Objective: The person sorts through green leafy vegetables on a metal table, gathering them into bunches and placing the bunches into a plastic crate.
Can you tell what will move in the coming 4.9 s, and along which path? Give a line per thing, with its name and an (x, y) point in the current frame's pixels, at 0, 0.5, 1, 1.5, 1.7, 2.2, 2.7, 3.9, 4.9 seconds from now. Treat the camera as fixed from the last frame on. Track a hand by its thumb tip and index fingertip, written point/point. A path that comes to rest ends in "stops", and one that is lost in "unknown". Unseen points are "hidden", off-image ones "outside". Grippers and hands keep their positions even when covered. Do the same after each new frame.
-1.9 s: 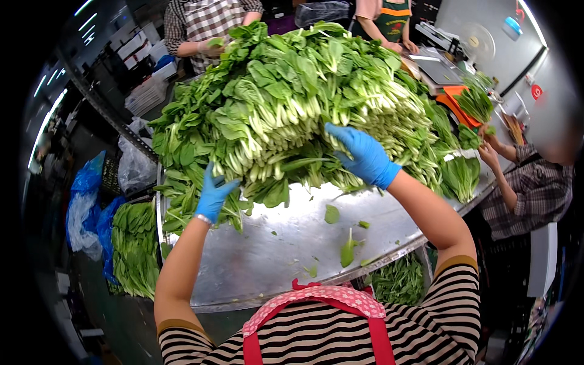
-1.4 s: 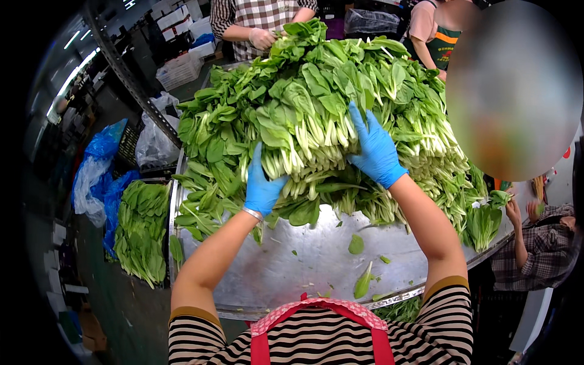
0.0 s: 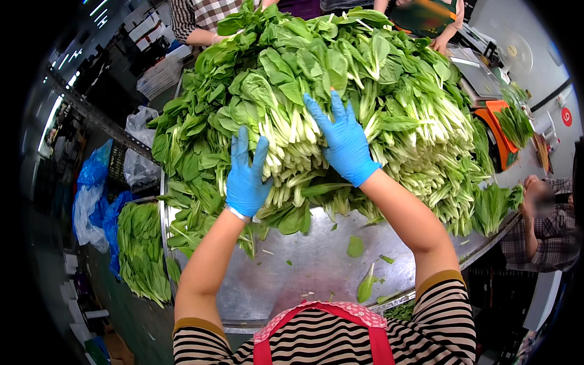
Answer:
large armful of bok choy: (287, 109) (284, 107) (353, 219) (357, 243) (361, 243) (372, 233) stops
small bundle of bok choy: hidden hidden (238, 101) (238, 101) (238, 101) (238, 101) (238, 101) (234, 100) (229, 263)
left hand: (265, 176)/(265, 136) (251, 185)/(251, 153) (313, 288)/(341, 285) (320, 312)/(333, 297) (324, 307)/(323, 284) (294, 305)/(293, 284) (233, 177)/(217, 147) (230, 141)/(230, 113) (234, 296)/(231, 279)
right hand: (331, 136)/(310, 99) (324, 155)/(304, 114) (388, 274)/(389, 256) (409, 293)/(416, 272) (413, 292)/(420, 299) (373, 268)/(374, 263) (289, 134)/(267, 103) (263, 108)/(246, 95) (277, 294)/(249, 273)

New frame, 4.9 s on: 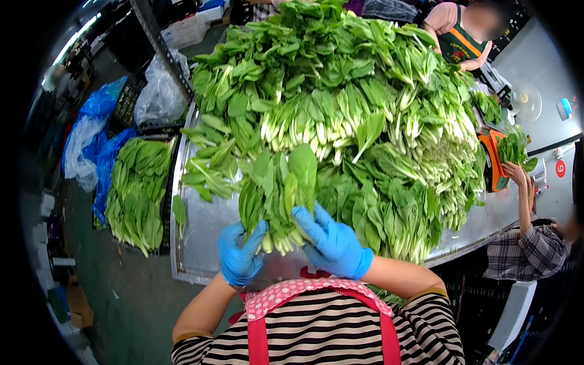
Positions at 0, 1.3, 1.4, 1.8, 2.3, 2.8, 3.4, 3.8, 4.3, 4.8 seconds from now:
small bundle of bok choy: (278, 196) (237, 262) stops
gathered bunch of bok choy: hidden hidden hidden (242, 237) (205, 245) (187, 258) (188, 259) (200, 247) (215, 241) (203, 237)
left hand: (257, 242)/(266, 219) (223, 249)/(216, 238) (222, 249)/(218, 239) (234, 261)/(239, 260) (214, 254)/(220, 250) (209, 268)/(209, 261) (211, 267)/(213, 260) (222, 258)/(227, 251) (231, 259)/(232, 247) (220, 251)/(226, 243)
right hand: (307, 242)/(295, 209) (247, 258)/(260, 257) (247, 255)/(258, 256) (240, 273)/(242, 272) (257, 250)/(265, 247) (220, 256)/(225, 255) (256, 243)/(261, 242) (256, 240)/(261, 241) (240, 261)/(241, 262) (229, 262)/(230, 263)

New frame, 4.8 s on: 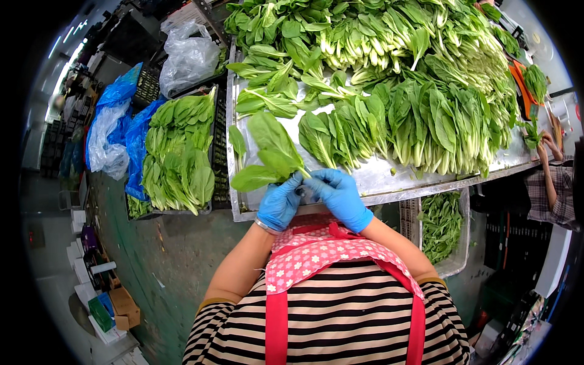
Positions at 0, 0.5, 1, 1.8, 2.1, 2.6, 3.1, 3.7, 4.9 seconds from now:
gathered bunch of bok choy: (272, 160) (277, 154) (222, 173) (263, 159) (279, 161) (241, 157) (264, 158) (284, 159) (263, 155)
left hand: (294, 173)/(297, 166) (296, 178)/(302, 171) (249, 185)/(251, 175) (294, 176)/(299, 165) (298, 176)/(296, 164) (256, 169)/(266, 159) (289, 176)/(291, 175) (306, 177)/(308, 169) (288, 175)/(289, 163)
right hand: (308, 180)/(307, 183) (312, 180)/(308, 183) (324, 180)/(333, 168) (336, 169)/(334, 158) (313, 190)/(318, 174) (330, 181)/(333, 177) (345, 169)/(353, 166) (325, 188)/(330, 179) (324, 180)/(327, 169)

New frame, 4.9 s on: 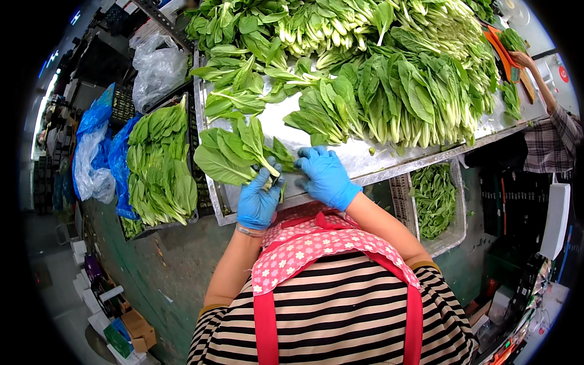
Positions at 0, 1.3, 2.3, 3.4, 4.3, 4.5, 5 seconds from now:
gathered bunch of bok choy: (235, 155) (243, 156) (254, 150) (241, 154) (257, 148) (256, 151) (242, 148)
left hand: (263, 171)/(263, 159) (273, 168)/(276, 158) (295, 162)/(289, 148) (271, 158)/(274, 149) (285, 167)/(284, 153) (283, 168)/(284, 155) (265, 162)/(268, 148)
right hand: (301, 170)/(303, 159) (328, 140)/(330, 137) (309, 162)/(307, 166) (319, 142)/(314, 151) (300, 167)/(301, 162) (311, 161)/(309, 159) (356, 140)/(361, 134)

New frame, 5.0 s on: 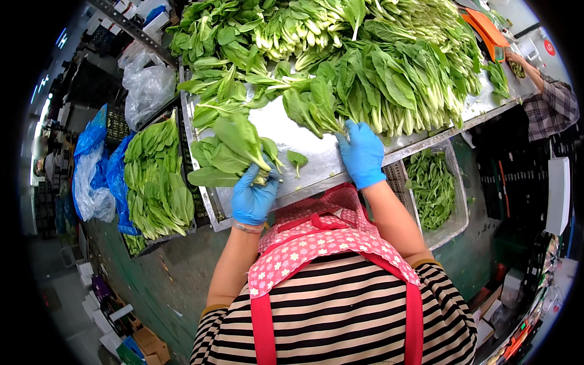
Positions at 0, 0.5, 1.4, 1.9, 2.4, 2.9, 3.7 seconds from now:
gathered bunch of bok choy: (230, 153) (251, 144) (212, 157) (219, 154) (226, 153) (248, 143) (228, 148)
left hand: (252, 165)/(255, 152) (279, 158)/(284, 144) (233, 164)/(235, 152) (241, 159)/(247, 150) (253, 161)/(258, 149) (283, 162)/(281, 149) (256, 158)/(257, 146)
right hand: (341, 136)/(346, 130) (323, 148)/(319, 149) (313, 137)/(318, 133) (324, 137)/(327, 131) (326, 131)/(319, 130) (298, 165)/(298, 156) (329, 123)/(328, 127)

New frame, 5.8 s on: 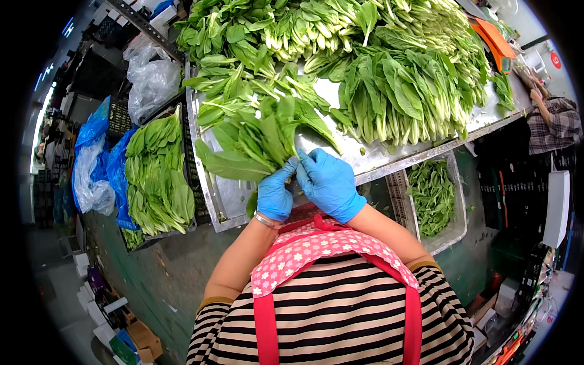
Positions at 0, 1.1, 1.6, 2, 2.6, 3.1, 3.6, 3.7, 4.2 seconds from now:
gathered bunch of bok choy: (254, 143) (253, 144) (191, 149) (217, 147) (265, 151) (307, 143) (441, 65) (460, 65) (514, 89)
left hand: (290, 160)/(285, 150) (278, 166)/(284, 156) (225, 156)/(220, 149) (249, 159)/(249, 149) (288, 176)/(279, 156) (313, 161)/(303, 134) (428, 120)/(428, 60) (448, 118)/(452, 63) (469, 102)/(475, 73)
right hand: (300, 170)/(300, 154) (293, 176)/(291, 165) (332, 152)/(337, 143) (328, 143)/(328, 147) (306, 165)/(301, 149) (312, 183)/(309, 140) (442, 90)/(419, 76) (454, 84)/(434, 71) (506, 94)/(510, 91)

